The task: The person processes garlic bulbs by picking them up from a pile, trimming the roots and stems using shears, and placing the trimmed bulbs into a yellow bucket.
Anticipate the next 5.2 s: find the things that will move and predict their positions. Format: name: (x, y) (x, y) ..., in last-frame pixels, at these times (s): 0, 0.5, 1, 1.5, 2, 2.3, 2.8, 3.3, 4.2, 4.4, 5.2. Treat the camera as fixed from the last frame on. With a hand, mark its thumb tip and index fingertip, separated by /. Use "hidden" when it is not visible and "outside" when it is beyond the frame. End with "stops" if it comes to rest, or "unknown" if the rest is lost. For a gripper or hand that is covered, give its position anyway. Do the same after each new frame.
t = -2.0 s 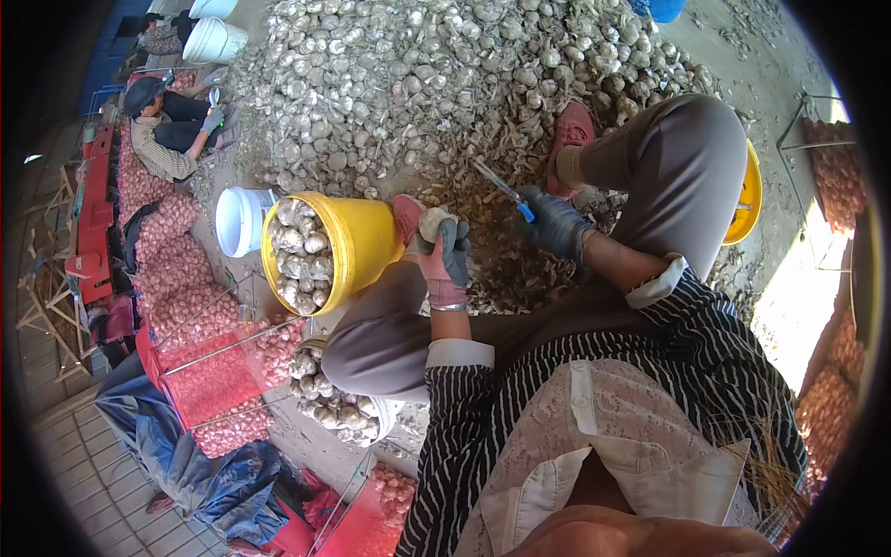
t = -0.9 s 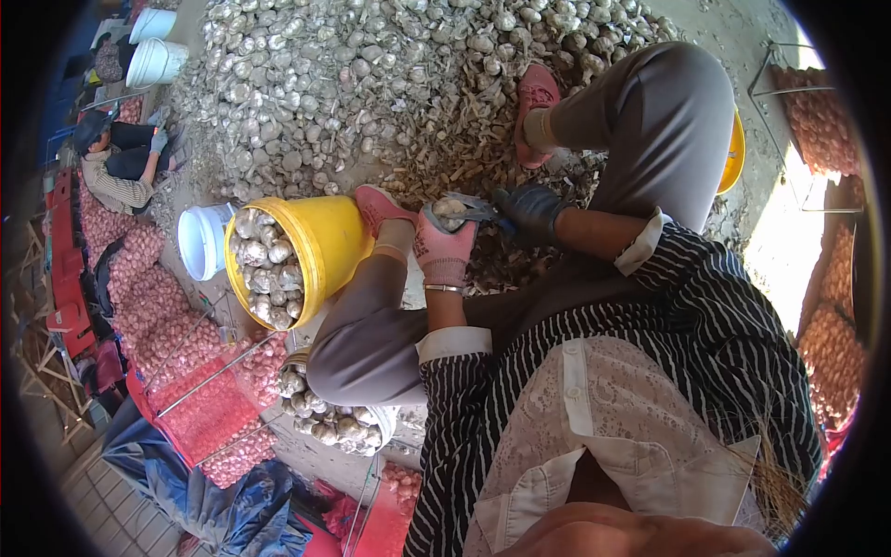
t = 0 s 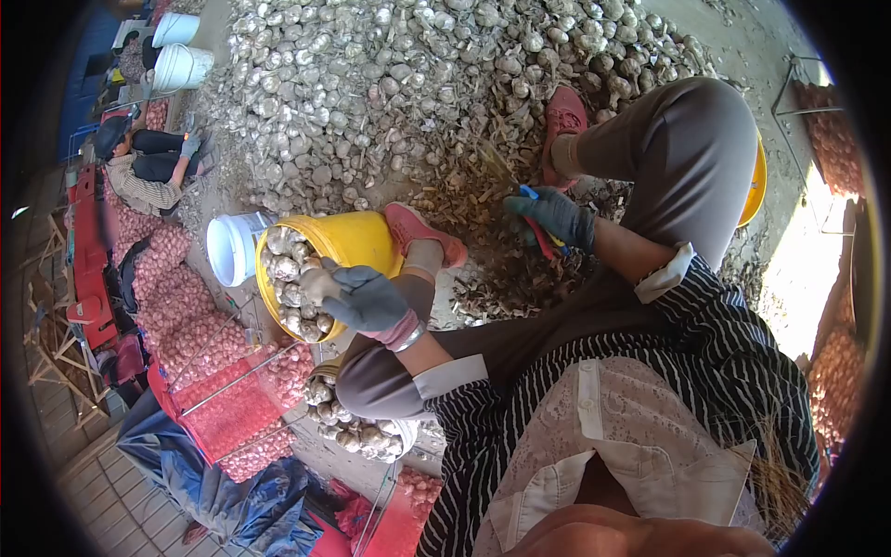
blue and red handled shears: (523, 192) (510, 183) (511, 200) (491, 181) (512, 230) (514, 238) (516, 227) (519, 196) (511, 186) (502, 187) (506, 236)
garlic bulb: hidden hidden (413, 85) (424, 170) (461, 230) (462, 236) (468, 234) hidden hidden hidden hidden
garlic bulb: hidden hidden hidden hidden hidden hidden hidden hidden (440, 162) (459, 185) (458, 225)
left hand: (322, 304)/(326, 265) (407, 116)/(399, 112) (417, 89)/(400, 85) (423, 174)/(420, 167) (473, 250)/(457, 225) (475, 242)/(460, 226) (482, 242)/(473, 227) (352, 231)/(356, 215) (450, 154)/(443, 155) (475, 185)/(457, 172) (463, 226)/(473, 228)
right hand: (508, 203)/(510, 216) (491, 196)/(501, 211) (494, 218)/(502, 216) (507, 201)/(515, 175) (530, 243)/(535, 218) (533, 249)/(528, 220) (527, 242)/(529, 229) (508, 220)/(516, 227) (506, 205)/(519, 193) (513, 208)/(523, 189) (508, 264)/(516, 254)

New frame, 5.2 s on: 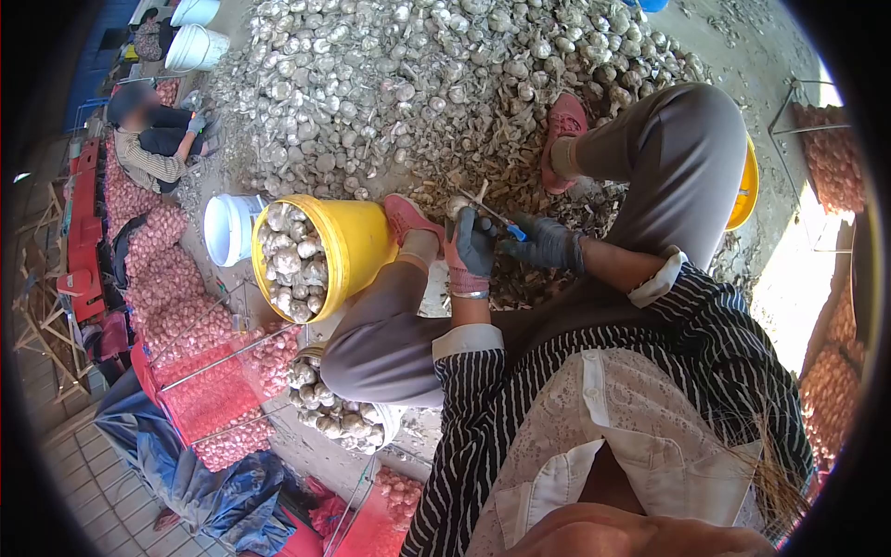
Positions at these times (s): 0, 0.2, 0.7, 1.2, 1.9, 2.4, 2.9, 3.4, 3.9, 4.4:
blue and red handled shears: (504, 223) (504, 217) (504, 215) (520, 228) (508, 188) (499, 206) (528, 215) (521, 190) (536, 161) (552, 142)
garlic bulb: (458, 209) (465, 207) (461, 210) (476, 224) (351, 203) (460, 203) (511, 226) hidden hidden hidden
left hand: (463, 210)/(473, 213) (465, 207)/(480, 211) (475, 218)/(449, 198) (491, 233)/(473, 209) (358, 210)/(347, 192) (481, 206)/(460, 189) (525, 238)/(515, 214) (327, 258)/(332, 218) (516, 138)/(494, 117) (502, 239)/(492, 221)
right hand: (505, 249)/(513, 242) (503, 239)/(509, 228) (519, 227)/(517, 191) (536, 242)/(538, 220) (504, 207)/(507, 192) (522, 215)/(513, 178) (543, 223)/(547, 213) (515, 213)/(522, 210) (514, 166)/(517, 171) (536, 144)/(533, 147)

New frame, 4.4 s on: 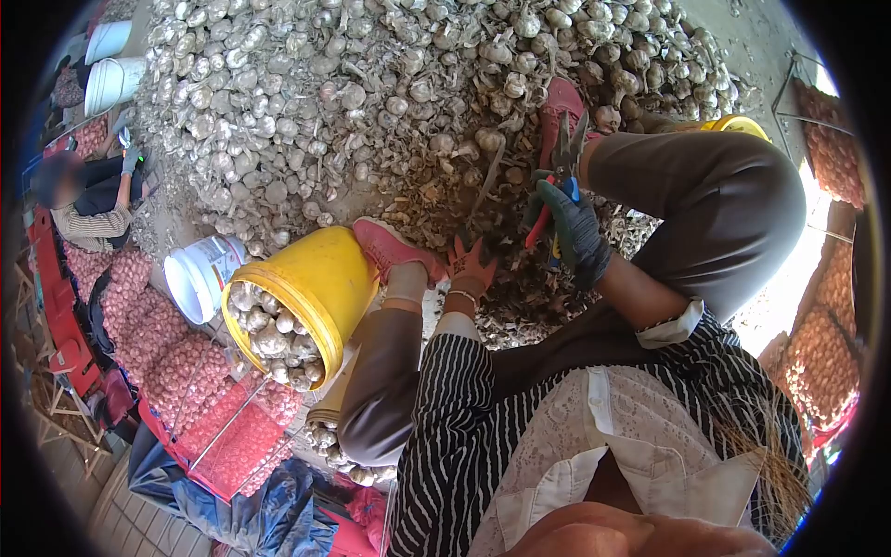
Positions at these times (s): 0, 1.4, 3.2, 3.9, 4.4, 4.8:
blue and red handled shears: (564, 178) (551, 219) (586, 207) (570, 189) (527, 211) (508, 271)
garlic bulb: (489, 139) (489, 139) (489, 139) (492, 139) (466, 175) (439, 288)
left hand: (495, 261)/(481, 238) (421, 191)/(417, 165) (536, 213)/(530, 198) (500, 161)/(467, 138) (476, 180)/(445, 155) (466, 267)/(409, 248)
right hand: (544, 184)/(538, 181) (530, 227)/(527, 230) (572, 200)/(559, 197) (554, 190)/(542, 189) (514, 237)/(513, 219) (529, 288)/(528, 246)

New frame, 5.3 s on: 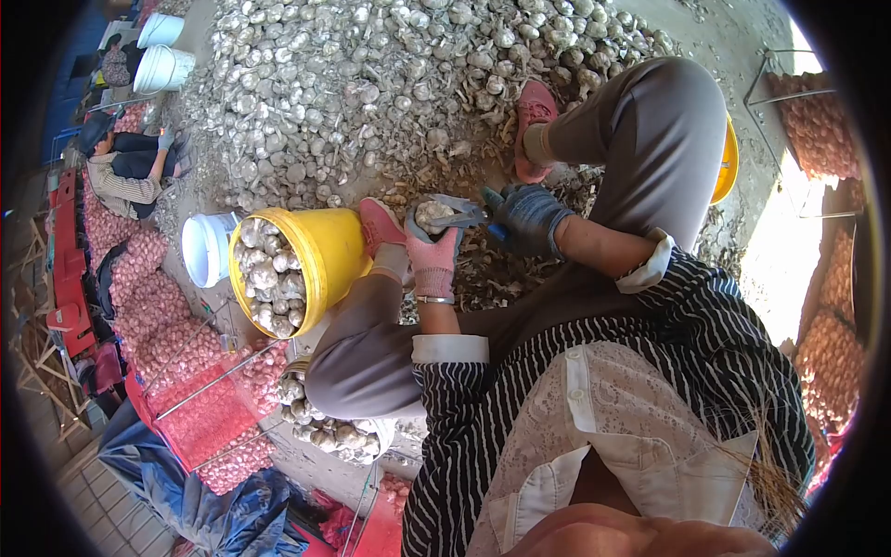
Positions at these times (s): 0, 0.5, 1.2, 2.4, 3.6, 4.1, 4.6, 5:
blue and red handled shears: (480, 219) (487, 217) (490, 224) (498, 151) (492, 201) (489, 206) (507, 160) (498, 157)
garlic bulb: (433, 216) (448, 203) (443, 219) hidden hidden hidden hidden hidden
garlic bulb: (437, 139) (437, 139) (437, 139) (434, 144) (418, 208) (443, 205) hidden hidden
left hand: (458, 221)/(420, 203) (466, 227)/(439, 211) (423, 221)/(429, 209) (462, 164)/(450, 149) (418, 209)/(415, 199) (437, 207)/(442, 197) (342, 200)/(355, 183) (441, 127)/(442, 142)
right hand: (500, 229)/(495, 196) (507, 226)/(503, 208) (499, 245)/(501, 230) (478, 153)/(479, 171) (497, 221)/(506, 211) (490, 231)/(501, 223) (487, 170)/(487, 181) (480, 164)/(482, 171)

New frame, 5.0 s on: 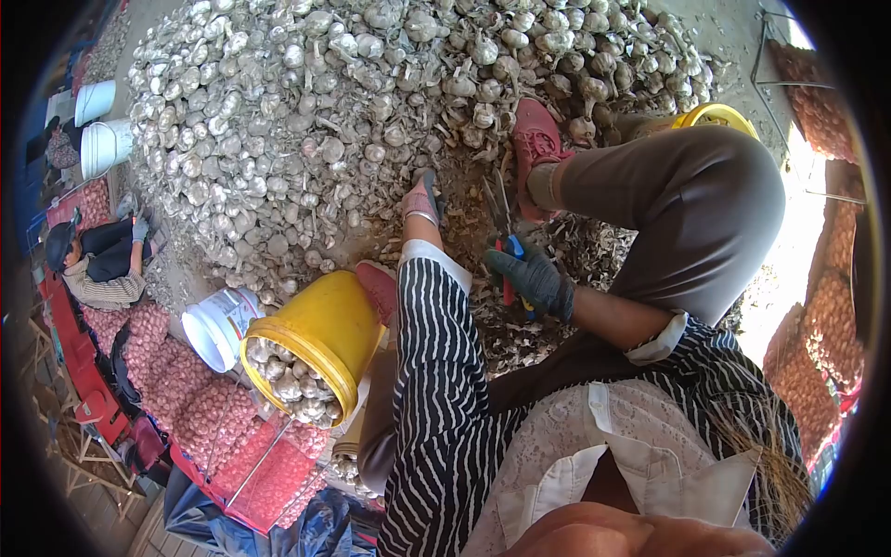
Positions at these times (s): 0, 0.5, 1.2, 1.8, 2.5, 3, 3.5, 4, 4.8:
blue and red handled shears: (508, 240) (479, 250) (509, 313) (507, 285) (509, 312) (499, 284) (516, 261) (505, 274) (509, 263)
garlic bulb: (425, 178) (429, 242) (461, 320) (453, 314) (456, 325) (472, 315) hidden hidden hidden
left hand: (425, 171)/(430, 186) (440, 243)/(412, 227) (483, 318)/(447, 299) (461, 316)/(446, 289) (440, 329)/(451, 309) (471, 318)/(464, 293) (340, 357)/(335, 327) (518, 90)/(503, 60) (455, 173)/(442, 152)
right hand: (489, 256)/(491, 256) (497, 274)/(493, 244) (531, 325)/(531, 304) (513, 304)/(518, 286) (518, 332)/(520, 315) (490, 319)/(491, 302) (495, 275)/(498, 284) (485, 286)/(490, 291) (491, 278)/(497, 285)

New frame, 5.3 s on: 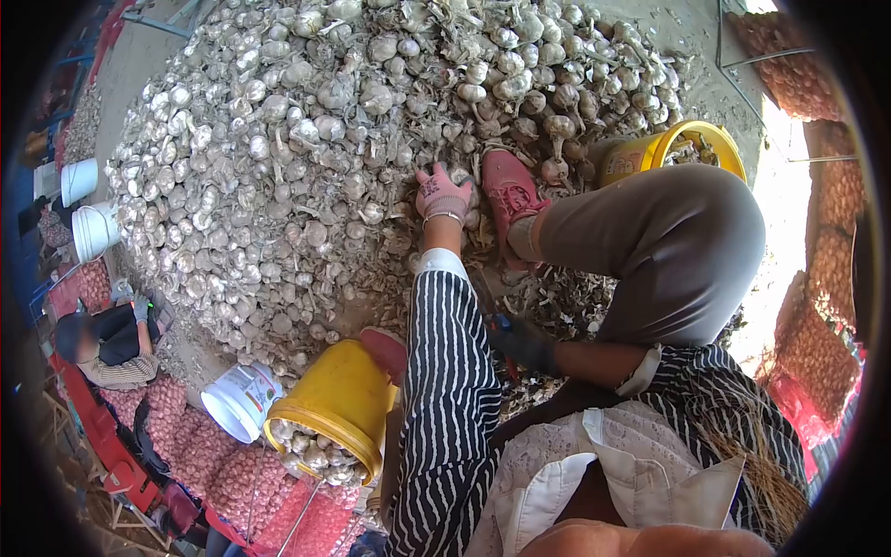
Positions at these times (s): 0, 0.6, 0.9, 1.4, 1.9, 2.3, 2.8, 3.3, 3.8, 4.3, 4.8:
blue and red handled shears: (497, 317) (475, 338) (491, 369) (497, 366) (499, 376) (500, 380) (504, 371) (507, 343) (510, 322) (494, 321) (495, 320)
garlic bulb: (461, 187) (430, 330) (453, 380) (439, 387) (453, 383) (454, 385) (461, 380) (477, 406) hidden hidden hidden
garlic bulb: hidden hidden hidden hidden hidden hidden hidden hidden (422, 338) (423, 295) (417, 373)
left hand: (467, 184)/(435, 169) (439, 331)/(407, 320) (453, 386)/(444, 366) (447, 388)/(430, 378) (475, 382)/(433, 379) (480, 381)/(439, 374) (479, 381)/(449, 374) (493, 409)/(470, 390) (378, 429)/(369, 408) (441, 292)/(408, 286) (422, 362)/(392, 343)
right hand: (481, 331)/(486, 336) (491, 359)/(494, 331) (504, 389)/(504, 372) (512, 383)/(508, 368) (520, 374)/(501, 350) (523, 383)/(511, 361) (526, 375)/(518, 356) (525, 350)/(523, 336) (494, 341)/(501, 344) (480, 344)/(484, 335) (481, 341)/(486, 332)

